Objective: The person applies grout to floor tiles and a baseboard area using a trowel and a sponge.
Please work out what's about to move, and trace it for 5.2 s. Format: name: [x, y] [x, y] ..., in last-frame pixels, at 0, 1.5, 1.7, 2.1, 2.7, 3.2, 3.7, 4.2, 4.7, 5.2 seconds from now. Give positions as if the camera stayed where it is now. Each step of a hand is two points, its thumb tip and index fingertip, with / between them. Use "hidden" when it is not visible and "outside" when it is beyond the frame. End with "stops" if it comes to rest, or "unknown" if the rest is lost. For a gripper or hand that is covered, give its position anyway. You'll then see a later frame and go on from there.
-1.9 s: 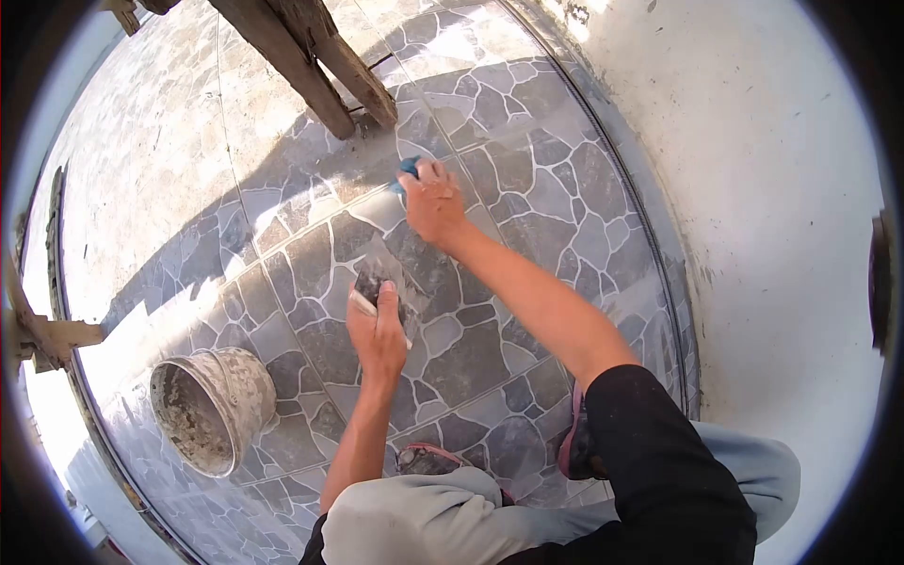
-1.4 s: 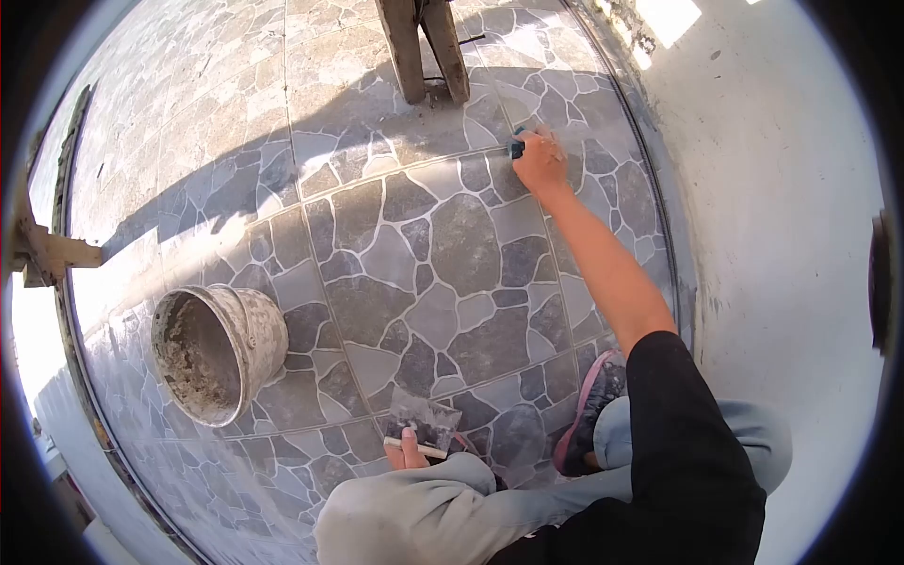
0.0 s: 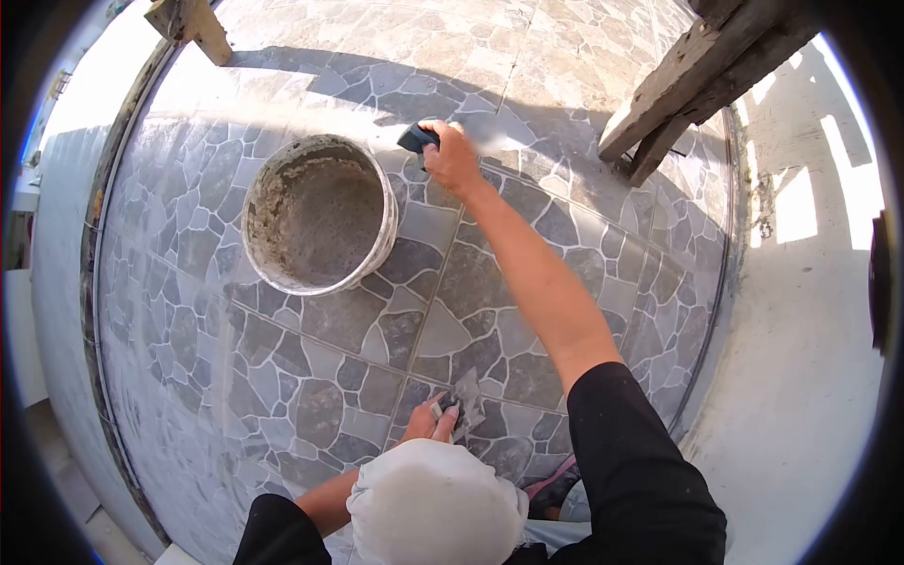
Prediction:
blue sponge: [417, 138] [618, 459] [659, 417] [665, 434] [677, 424] [630, 428] [658, 427] [647, 420] [669, 444] [713, 295]
flat metal trowel: [458, 407] [469, 370] [491, 297] [544, 258] [487, 134] [456, 106] [416, 108] [441, 126] [476, 162] [558, 210]
left hand: [454, 415]/[459, 404] [458, 365]/[459, 360] [492, 290]/[458, 297] [557, 257]/[523, 254] [501, 126]/[467, 123] [477, 87]/[435, 91] [428, 90]/[387, 98] [455, 115]/[419, 114] [488, 151]/[457, 154] [568, 206]/[536, 200]
right hand: [433, 149]/[429, 128] [612, 475]/[629, 454] [655, 426]/[670, 412] [655, 439]/[667, 431] [670, 432]/[676, 424] [636, 437]/[641, 428] [652, 435]/[659, 427] [642, 433]/[650, 425] [660, 450]/[672, 441] [720, 299]/[724, 289]

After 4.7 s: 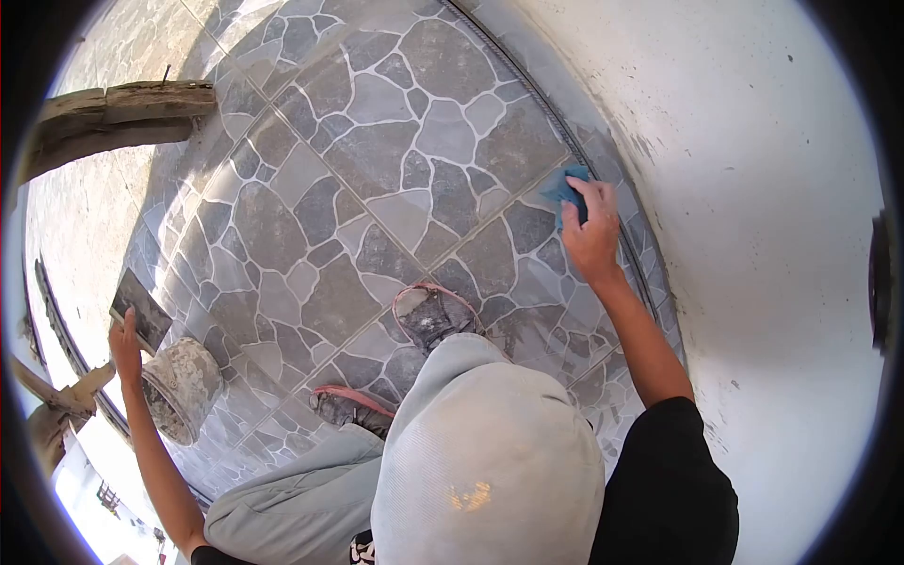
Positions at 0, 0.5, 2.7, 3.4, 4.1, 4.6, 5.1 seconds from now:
blue sponge: [568, 189] [404, 4] hidden hidden [238, 34] [269, 89] [276, 91]
flat metal trowel: [140, 311] [149, 289] [187, 347] [188, 369] [189, 370] [214, 379] [210, 385]
left hand: [130, 307]/[134, 325] [139, 293]/[141, 309] [176, 371]/[169, 363] [178, 388]/[168, 378] [183, 383]/[178, 372] [201, 386]/[195, 381] [199, 400]/[189, 385]
right hand: [564, 208]/[565, 184] outside [250, 2]/outside outside [252, 34]/[234, 29] [278, 99]/[274, 91] [293, 95]/[292, 88]

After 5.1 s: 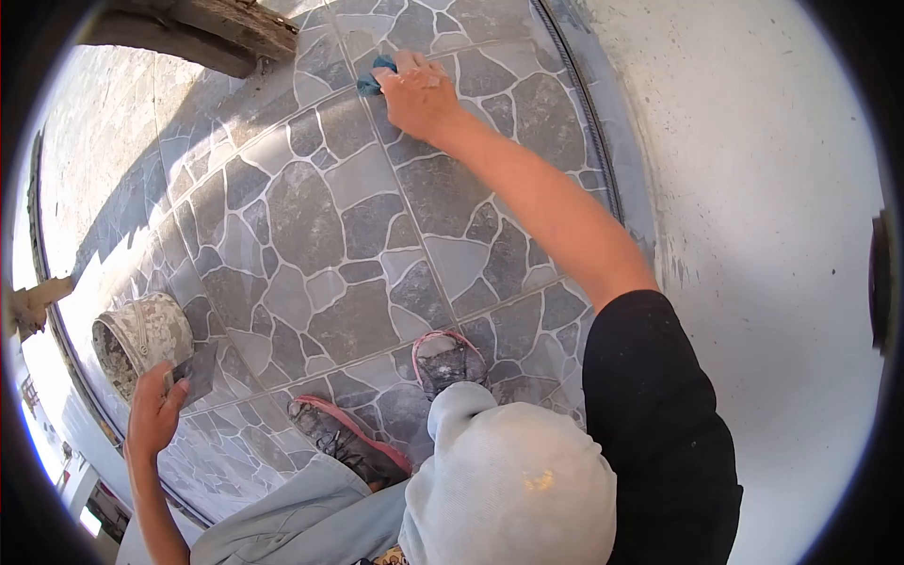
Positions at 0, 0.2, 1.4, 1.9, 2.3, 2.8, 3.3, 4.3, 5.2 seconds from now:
blue sponge: [376, 76] [528, 27] [456, 30] [533, 29] [524, 27] [471, 28] [399, 60] outside [604, 100]
flat metal trowel: [194, 373] [147, 380] [191, 377] [194, 397] [193, 393] [182, 394] [198, 393] [209, 394] [199, 359]
bundle of long steel rods: [600, 148] [600, 148] [600, 148] [600, 148] [600, 148] [600, 148] [600, 148] [594, 112] [553, 169]
left hand: [180, 388]/[168, 365] [132, 392]/[135, 400] [178, 388]/[172, 387] [185, 401]/[177, 408] [180, 396]/[179, 411] [170, 394]/[170, 405] [190, 395]/[185, 403] [204, 400]/[198, 402] [189, 363]/[190, 373]
right hand: [393, 90]/[392, 81] [541, 36]/[542, 27] [485, 29]/[488, 24] [528, 41]/[533, 40] [531, 37]/[535, 36] [475, 38]/[482, 33] [409, 71]/[410, 62] outside [604, 112]/[608, 93]

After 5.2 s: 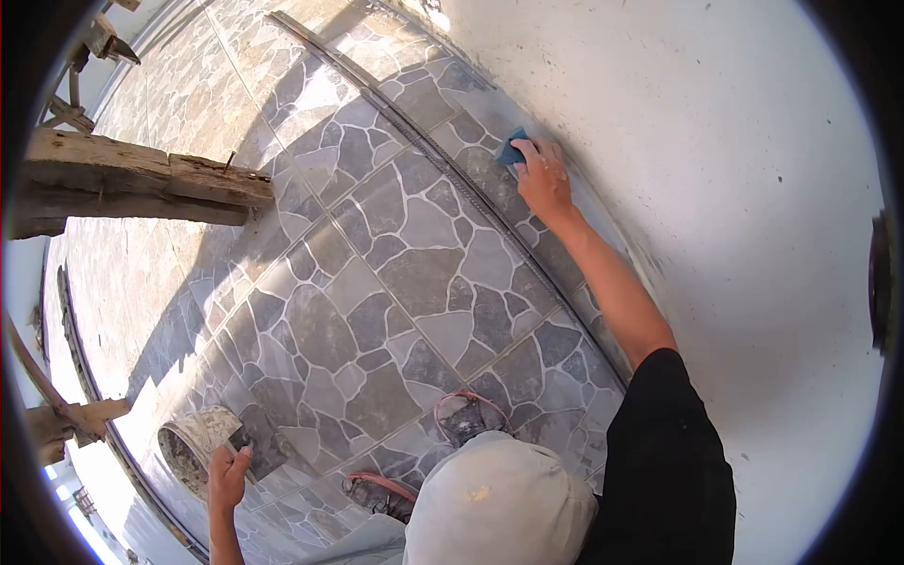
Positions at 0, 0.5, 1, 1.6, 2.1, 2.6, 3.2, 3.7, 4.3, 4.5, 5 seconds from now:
blue sponge: [514, 150] [444, 113] [443, 111] [455, 96] [488, 103] [565, 185] [484, 82] [646, 303] [496, 89] [536, 134] [634, 263]
flat metal trowel: [254, 444] [257, 453] [257, 461] [257, 451] [258, 461] [264, 425] [250, 395] [238, 390] [230, 391] [227, 394] [205, 401]
left hand: [246, 446]/[248, 456] [249, 453]/[247, 460] [247, 463]/[245, 469] [246, 454]/[245, 455] [249, 466]/[246, 471] [260, 421]/[256, 433] [245, 402]/[235, 407] [230, 391]/[226, 398] [225, 395]/[222, 396] [219, 397]/[215, 406] [198, 403]/[195, 409]
right hand: [519, 160]/[515, 142] [456, 119]/[455, 116] [460, 114]/[463, 105] [458, 76]/[462, 77] [498, 109]/[496, 103] [572, 205]/[562, 186] [471, 93]/[474, 84] [647, 323]/[644, 306] [477, 97]/[478, 90] [531, 156]/[533, 140] [628, 283]/[630, 261]

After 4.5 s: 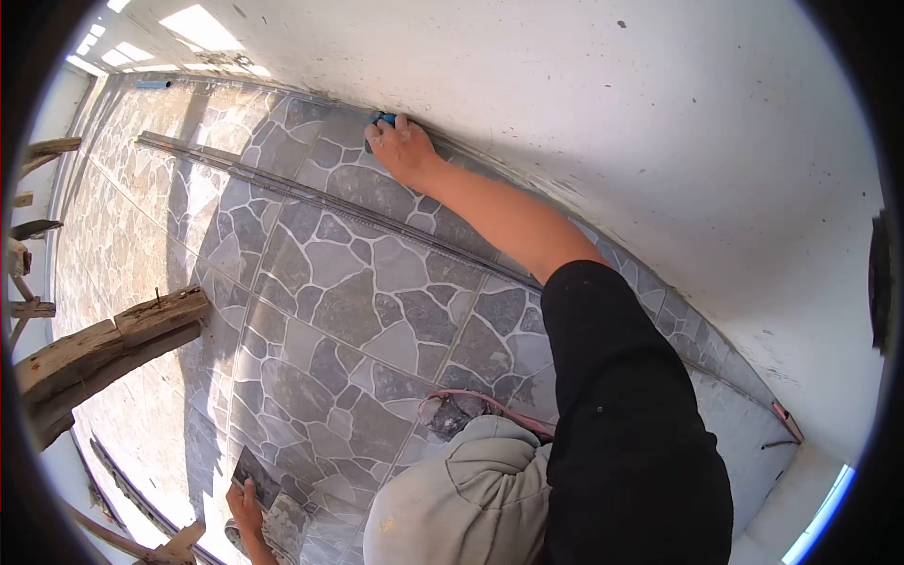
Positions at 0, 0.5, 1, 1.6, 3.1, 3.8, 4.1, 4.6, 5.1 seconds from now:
blue sponge: [381, 126] [532, 201] [391, 158] [311, 136] [320, 124] [416, 158] [326, 117] [492, 182] [401, 134]
flat metal trowel: [254, 477] [241, 491] [218, 479] [232, 469] [263, 478] [256, 476] [253, 466] [260, 491] [262, 447]
left hand: [248, 483]/[250, 492] [236, 495]/[237, 500] [211, 482]/[216, 489] [231, 479]/[226, 472] [255, 487]/[243, 480] [250, 487]/[240, 480] [250, 470]/[250, 475] [255, 494]/[256, 494] [255, 450]/[257, 450]
right hand: [387, 148]/[382, 132] [536, 224]/[526, 200] [411, 168]/[398, 150] [319, 135]/[305, 128] [330, 123]/[330, 114] [422, 162]/[415, 149] [331, 128]/[326, 118] [498, 193]/[489, 180] [401, 155]/[401, 145]

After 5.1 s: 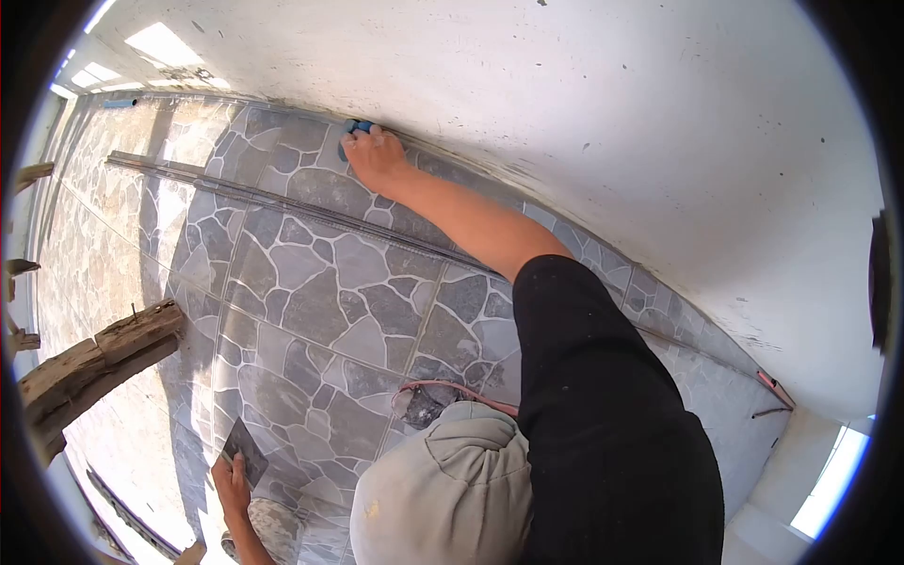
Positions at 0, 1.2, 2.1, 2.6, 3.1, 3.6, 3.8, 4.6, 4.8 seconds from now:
blue sponge: [355, 134] [646, 287] outside [274, 530] [267, 535] [246, 559] [249, 548] [215, 541] [192, 398]
flat metal trowel: [244, 453] [209, 461] hidden hidden hidden hidden hidden hidden hidden
left hand: [238, 456]/[240, 456] [199, 460]/[203, 460] unknown
right hand: [355, 155]/[355, 144] [649, 296]/[647, 284] outside [280, 528]/[261, 524] [273, 543]/[262, 535] [254, 564]/[249, 556] [253, 550]/[251, 550] [223, 552]/[213, 536] [184, 421]/[175, 374]

